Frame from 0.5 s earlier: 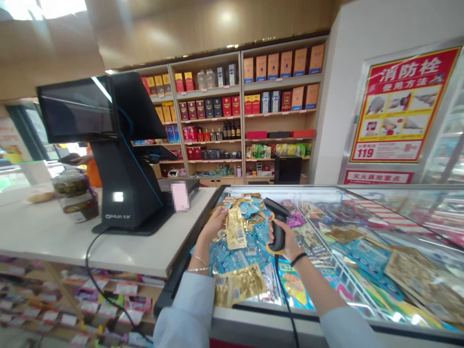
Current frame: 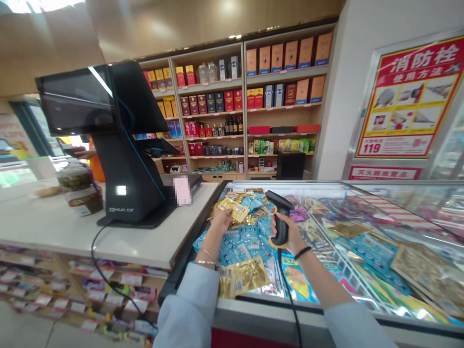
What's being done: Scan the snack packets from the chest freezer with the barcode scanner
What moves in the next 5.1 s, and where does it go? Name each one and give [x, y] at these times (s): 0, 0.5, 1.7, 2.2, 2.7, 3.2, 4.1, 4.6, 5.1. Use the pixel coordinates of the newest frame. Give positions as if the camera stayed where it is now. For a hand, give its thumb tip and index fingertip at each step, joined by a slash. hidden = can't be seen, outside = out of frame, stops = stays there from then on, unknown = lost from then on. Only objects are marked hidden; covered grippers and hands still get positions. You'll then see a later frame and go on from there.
black barcode scanner: [281, 217] [275, 219] [272, 222] [274, 222] [303, 216] outside outside outside [424, 224]
gold snack packet: [233, 209] [223, 202] [226, 197] [226, 199] [237, 207] [304, 209] [351, 232] [347, 228] [347, 228]
left hand: [232, 207]/[225, 200] [223, 204]/[217, 201] [227, 201]/[221, 197] [224, 200]/[223, 198] [241, 211]/[241, 206] [329, 221]/[327, 213] [386, 252]/[386, 251] [382, 242]/[379, 241] [300, 180]/[304, 179]
right hand: [276, 213]/[274, 214] [268, 215]/[270, 221] [263, 221]/[267, 231] [268, 220]/[267, 219] [298, 211]/[292, 210] outside/[444, 226] outside outside [417, 223]/[406, 221]

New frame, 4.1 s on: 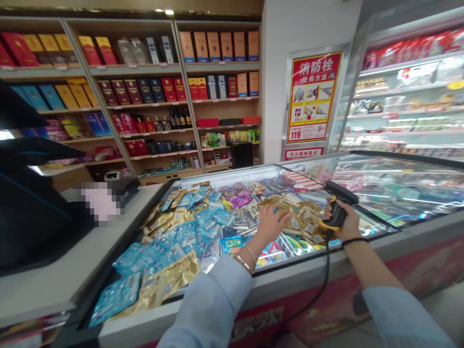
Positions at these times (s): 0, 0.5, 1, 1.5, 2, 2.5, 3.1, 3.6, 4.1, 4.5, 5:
black barcode scanner: [337, 205] [341, 206] [294, 190] [220, 201] [205, 221] [208, 215] [209, 214] [208, 215] [209, 213] [206, 215] [205, 215]
left hand: [287, 215]/[289, 214] [284, 209]/[285, 208] [215, 170]/[221, 169] [160, 204]/[164, 209] [174, 217]/[173, 217] [186, 224]/[178, 226] [168, 208]/[159, 203] [162, 209]/[150, 204] [165, 208]/[155, 204] [163, 208]/[156, 199] [158, 206]/[143, 193]
right hand: [336, 200]/[330, 201] [338, 202]/[333, 201] [291, 190]/[287, 190] [214, 202]/[214, 200] [199, 220]/[202, 221] [202, 215]/[204, 217] [202, 214]/[205, 218] [202, 214]/[204, 217] [202, 213]/[202, 211] [198, 217]/[200, 217] [202, 209]/[201, 219]

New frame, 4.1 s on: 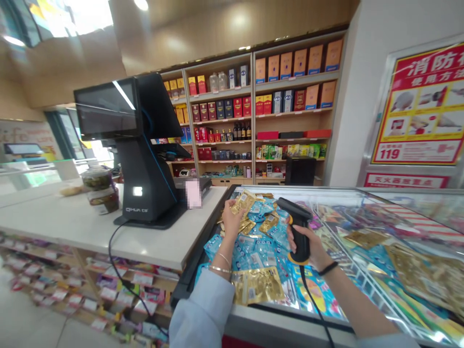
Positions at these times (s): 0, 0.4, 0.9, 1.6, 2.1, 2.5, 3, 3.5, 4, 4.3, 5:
black barcode scanner: [299, 228] [296, 230] [296, 229] [298, 230] [297, 231] [297, 233] [297, 233] [296, 230] [320, 234] outside outside
gold snack packet: [241, 204] [244, 203] [242, 201] [233, 209] [236, 205] [241, 203] [243, 203] [243, 210] [243, 205] [307, 219] hidden
left hand: [244, 210]/[236, 203] [242, 209]/[238, 199] [240, 206]/[230, 192] [226, 207]/[224, 210] [231, 208]/[227, 211] [243, 209]/[238, 206] [243, 209]/[238, 206] [243, 214]/[236, 208] [243, 210]/[228, 200] [308, 221]/[292, 206] [403, 254]/[412, 258]
right hand: [292, 226]/[288, 224] [288, 228]/[286, 229] [293, 222]/[288, 232] [296, 223]/[288, 228] [295, 223]/[285, 228] [293, 224]/[284, 230] [293, 224]/[284, 231] [295, 224]/[286, 229] [321, 224]/[309, 228] outside/[440, 259] outside

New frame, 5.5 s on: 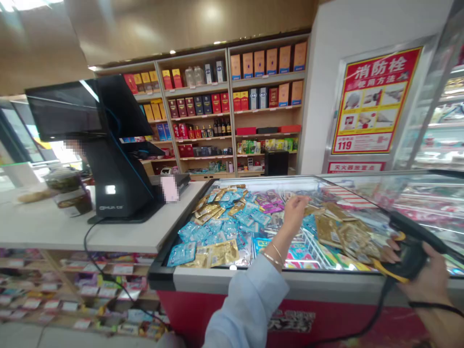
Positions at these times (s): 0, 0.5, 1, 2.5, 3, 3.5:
black barcode scanner: [412, 247] [287, 205] [260, 208] [261, 207] [257, 208] [249, 216]
left hand: [305, 197]/[310, 199] [208, 194]/[207, 192] [188, 208]/[192, 204] unknown
right hand: [415, 238]/[402, 239] [291, 199]/[280, 201] [260, 203]/[257, 208] [261, 202]/[258, 205] [254, 205]/[252, 209] [246, 215]/[244, 217]

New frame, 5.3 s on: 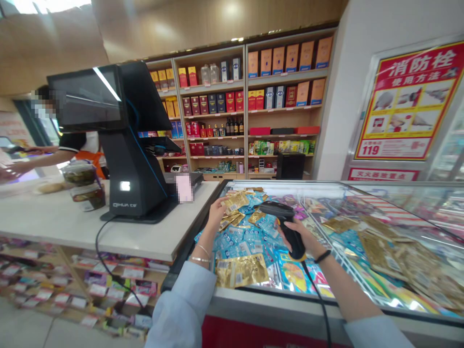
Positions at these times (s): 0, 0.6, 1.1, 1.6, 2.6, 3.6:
black barcode scanner: [287, 226] [296, 220] outside outside hidden [282, 221]
gold snack packet: [234, 202] [235, 207] [286, 199] [363, 227] hidden hidden
left hand: [228, 207]/[229, 199] [227, 212]/[230, 204] [279, 204]/[282, 194] [360, 236]/[350, 225] [301, 199]/[295, 189] [218, 222]/[213, 214]
right hand: [284, 223]/[279, 225] [298, 208]/[287, 214] outside outside unknown

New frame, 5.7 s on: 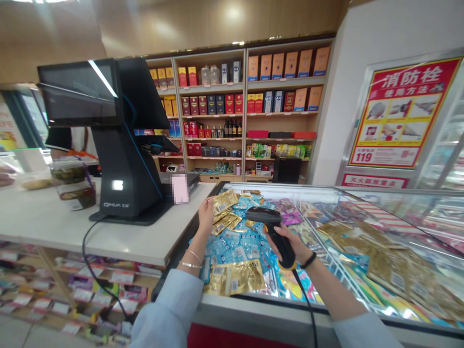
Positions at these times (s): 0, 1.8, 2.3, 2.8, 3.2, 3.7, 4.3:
black barcode scanner: [276, 233] [299, 225] outside outside outside outside [329, 233]
gold snack packet: [223, 202] [242, 220] [282, 214] [408, 255] [395, 243] hidden hidden
left hand: [214, 198]/[216, 198] [230, 215]/[237, 210] [288, 195]/[278, 192] [408, 257]/[404, 244] [403, 255]/[398, 254] [344, 206]/[341, 202] [235, 216]/[234, 215]
right hand: [274, 228]/[266, 233] [301, 211]/[289, 218] outside outside outside outside [334, 226]/[323, 230]

